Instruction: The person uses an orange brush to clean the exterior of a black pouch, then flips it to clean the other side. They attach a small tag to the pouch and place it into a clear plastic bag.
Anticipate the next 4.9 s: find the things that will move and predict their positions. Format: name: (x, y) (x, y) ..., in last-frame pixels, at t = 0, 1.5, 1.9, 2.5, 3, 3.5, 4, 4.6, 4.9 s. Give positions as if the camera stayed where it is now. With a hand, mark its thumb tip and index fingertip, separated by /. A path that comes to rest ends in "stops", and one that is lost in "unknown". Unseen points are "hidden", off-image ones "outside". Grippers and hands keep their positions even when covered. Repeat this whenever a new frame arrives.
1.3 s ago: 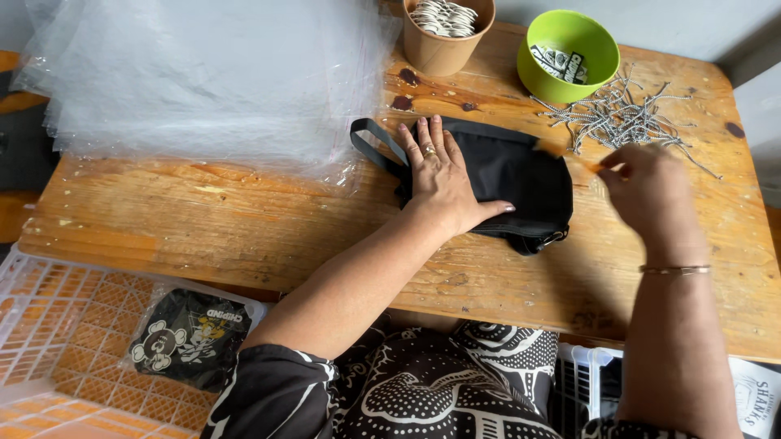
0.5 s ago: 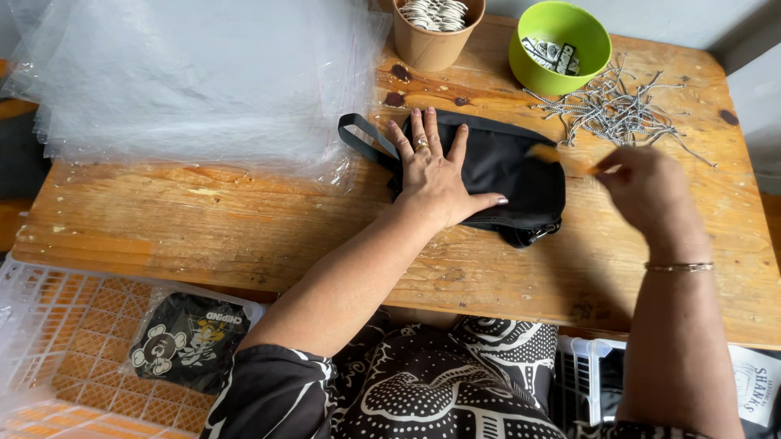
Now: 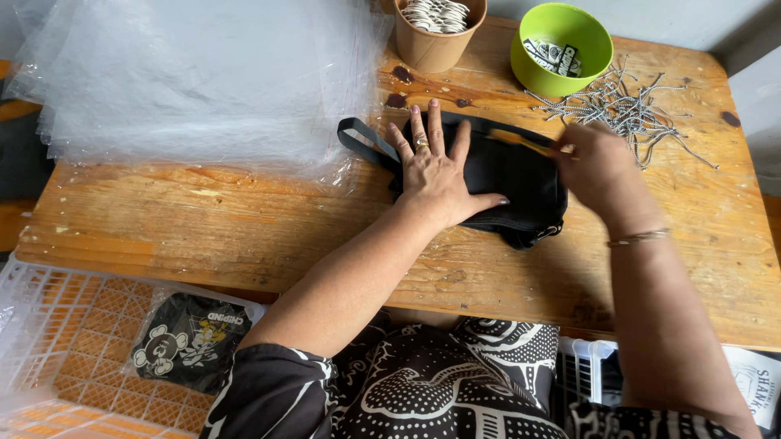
orange brush: (537, 148) (591, 164) (584, 156) (483, 158) (578, 152) (515, 129) (596, 144) (537, 158) (494, 185)
left hand: (506, 200)/(464, 121) (507, 202)/(452, 120) (507, 204)/(451, 116) (501, 203)/(448, 104) (509, 201)/(445, 118) (505, 201)/(434, 111) (510, 202)/(444, 120) (478, 104)/(451, 101) (480, 108)/(481, 122)
right hand: (558, 153)/(556, 150) (616, 176)/(623, 178) (608, 167)/(612, 164) (497, 161)/(495, 153) (594, 158)/(600, 159) (526, 140)/(536, 143) (623, 166)/(626, 168) (559, 166)/(558, 167) (520, 193)/(524, 198)

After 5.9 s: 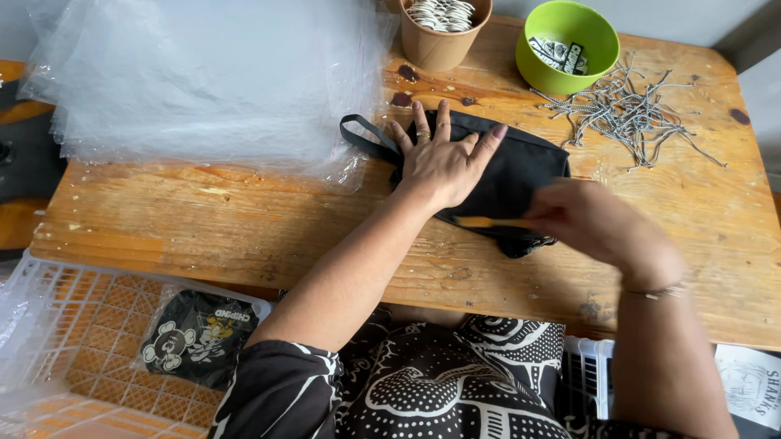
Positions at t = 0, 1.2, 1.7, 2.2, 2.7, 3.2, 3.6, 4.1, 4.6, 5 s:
orange brush: (505, 223) (579, 146) (577, 151) (574, 158) stops
black pouch: (492, 179) (493, 171) (460, 157) (486, 154) (470, 164) (480, 162) (483, 170) (484, 166) (485, 161) (488, 147)
left hand: (501, 129)/(482, 135) (503, 181)/(472, 147) (536, 206)/(487, 148) (524, 203)/(489, 156) (527, 206)/(484, 154) (500, 213)/(488, 218) (435, 183)/(434, 167) (448, 215)/(448, 166) (439, 206)/(449, 169) (469, 185)/(463, 155)
right hand: (533, 224)/(531, 228) (594, 169)/(595, 166) (495, 138)/(492, 124) (354, 150)/(349, 137) (456, 144)/(461, 121) (475, 171)/(479, 159) (468, 189)/(474, 168) (468, 188)/(466, 168) (475, 234)/(468, 181) (503, 173)/(491, 156)

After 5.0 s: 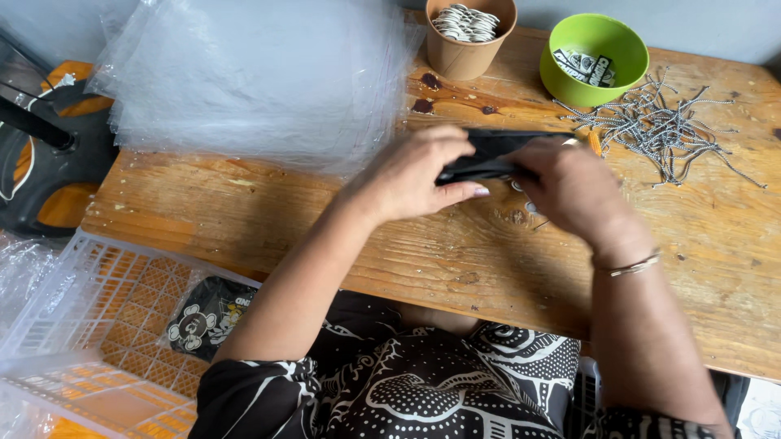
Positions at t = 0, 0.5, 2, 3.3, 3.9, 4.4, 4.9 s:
black pouch: (500, 154) (518, 149) (499, 180) (496, 176) (489, 172) stops
small CHIPIND label: hidden hidden hidden hidden (584, 70) (608, 53) (598, 42)
bear-shaped hang tag: hidden (612, 181) (549, 195) (517, 163) stops
left hand: (478, 190)/(475, 161) (464, 92)/(444, 96) (459, 122)/(439, 116) (505, 175)/(504, 135) (500, 171)/(499, 132) (500, 170)/(497, 132) (484, 128)/(481, 132)
right hand: (515, 181)/(504, 164) (615, 77)/(597, 90) (561, 183)/(561, 162) (601, 56)/(600, 52) (581, 75)/(587, 63) (613, 45)/(611, 35) (605, 27)/(603, 22)

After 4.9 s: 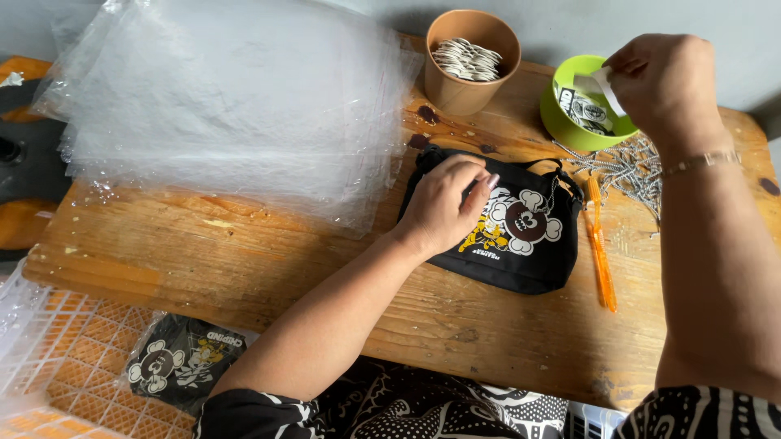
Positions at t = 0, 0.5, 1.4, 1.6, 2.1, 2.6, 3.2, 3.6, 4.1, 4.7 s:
small CHIPIND label: (604, 88) (604, 96) (488, 190) (489, 191) (496, 194) (510, 225) (511, 248) (507, 252) (487, 261) (486, 240)
left hand: (491, 180)/(485, 181) (482, 158)/(479, 182) (481, 173)/(481, 167) (478, 173)/(479, 169) (491, 186)/(488, 181) (496, 234)/(494, 240) (492, 238)/(488, 246) (492, 228)/(478, 227) (467, 261)/(467, 248) (471, 242)/(458, 211)
right hand: (612, 74)/(610, 68) (624, 84)/(625, 78) (509, 210)/(504, 211) (521, 213)/(515, 204) (508, 225)/(507, 219) (529, 213)/(528, 188) (526, 255)/(516, 240) (529, 258)/(520, 252) (504, 269)/(500, 260) (502, 250)/(504, 244)

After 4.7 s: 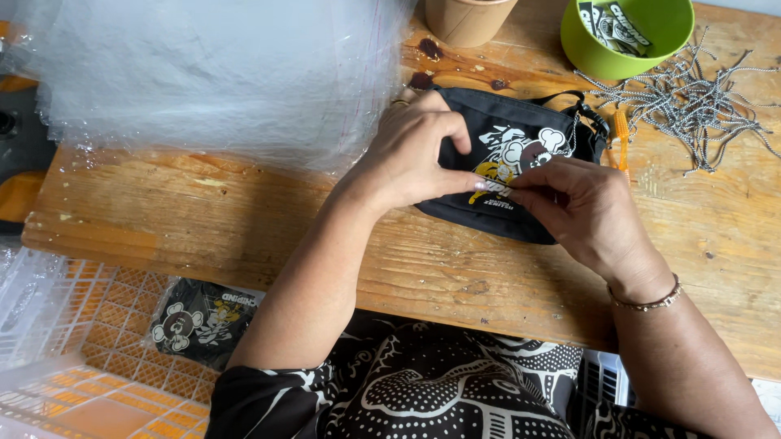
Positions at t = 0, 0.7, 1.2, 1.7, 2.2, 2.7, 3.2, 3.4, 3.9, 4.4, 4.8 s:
small CHIPIND label: (494, 188) (471, 209) (474, 210) (487, 210) (486, 213) (485, 214) (484, 220) (482, 219) (476, 221) (466, 231) (466, 231)
bear-shaped hang tag: (538, 154) (538, 154) (538, 154) (538, 154) (538, 154) (538, 154) (538, 154) (538, 154) (538, 154) (544, 180) (550, 184)
left hand: (477, 191)/(462, 158) (452, 205)/(448, 178) (454, 204)/(444, 200) (468, 202)/(444, 196) (464, 210)/(446, 193) (463, 211)/(446, 188) (462, 214)/(452, 178) (464, 213)/(454, 200) (453, 210)/(451, 198) (480, 201)/(460, 173) (466, 176)/(442, 147)
right hand: (512, 199)/(514, 191) (493, 214)/(488, 200) (500, 216)/(493, 206) (518, 213)/(508, 207) (514, 217)/(517, 216) (515, 222)/(520, 221) (504, 232)/(508, 231) (502, 233)/(507, 230) (499, 239)/(504, 238) (558, 173)/(562, 165) (551, 168)/(563, 152)

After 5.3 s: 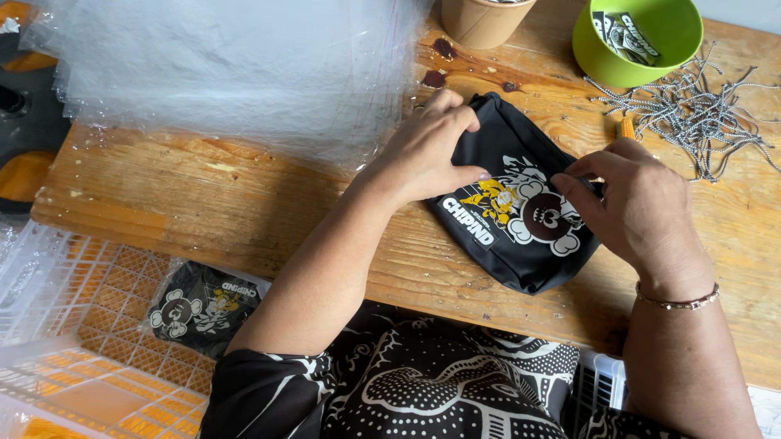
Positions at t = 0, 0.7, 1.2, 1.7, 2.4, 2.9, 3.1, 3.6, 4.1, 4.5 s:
black pouch: (519, 195) (518, 196) (511, 194) (522, 186) (531, 174) (525, 165) (525, 163) (529, 157) stops
small CHIPIND label: (467, 221) (467, 221) (467, 221) (463, 210) (487, 180) (482, 173) (475, 157) (477, 147) (494, 126) (487, 123)
bear-shaped hang tag: (548, 218) (546, 217) (542, 218) (559, 199) (535, 196) stops
left hand: (485, 179)/(474, 133) (484, 173)/(472, 133) (486, 169)/(478, 129) (465, 144)/(454, 114) (473, 106)/(468, 86) (464, 116)/(466, 109) (465, 118)/(467, 107) (479, 130)/(469, 112) (477, 130)/(471, 98) (475, 132)/(485, 104)
right hand: (560, 181)/(571, 177) (539, 232)/(545, 190) (507, 214)/(510, 199) (482, 224)/(486, 215) (484, 196)/(487, 182) (499, 181)/(480, 167) (485, 180)/(478, 155) (485, 171)/(480, 143) (513, 141)/(506, 129) (495, 142)/(484, 124)

